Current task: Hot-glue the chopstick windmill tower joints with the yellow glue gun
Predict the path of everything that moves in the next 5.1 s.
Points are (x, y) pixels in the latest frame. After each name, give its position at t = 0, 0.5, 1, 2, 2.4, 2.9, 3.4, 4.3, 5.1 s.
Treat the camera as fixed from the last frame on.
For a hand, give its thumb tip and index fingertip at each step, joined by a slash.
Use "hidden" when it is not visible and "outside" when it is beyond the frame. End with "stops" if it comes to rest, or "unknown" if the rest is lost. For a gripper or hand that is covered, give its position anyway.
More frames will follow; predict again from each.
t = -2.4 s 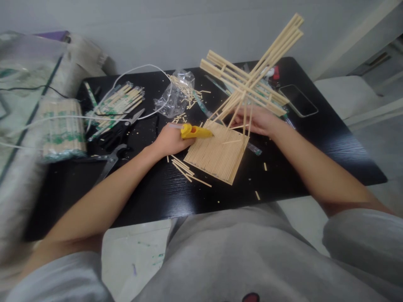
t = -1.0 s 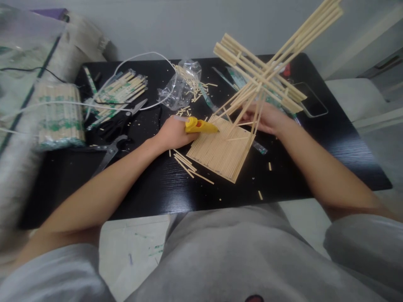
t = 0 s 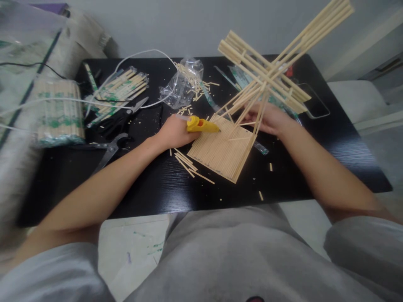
right hand: (234, 97)/(242, 106) (234, 98)/(243, 106) (233, 99)/(245, 107) (233, 99)/(243, 106) (233, 100)/(244, 106) (234, 99)/(244, 106) (238, 106)/(240, 106) (243, 106)/(245, 107) (242, 108)/(244, 106)

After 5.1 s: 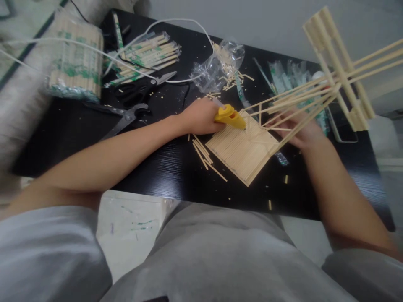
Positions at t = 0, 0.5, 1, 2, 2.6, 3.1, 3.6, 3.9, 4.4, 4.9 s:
yellow hot glue gun: (230, 117) (231, 120) (220, 121) (215, 118) (216, 117) (215, 118) (215, 116) (216, 116) (217, 118) (223, 119)
left hand: (219, 125)/(219, 121) (218, 127)/(217, 124) (213, 126)/(211, 125) (208, 122)/(207, 122) (210, 122)/(207, 121) (210, 120)/(208, 122) (211, 119)/(208, 122) (213, 119)/(209, 121) (214, 122)/(208, 122) (216, 124)/(212, 123)

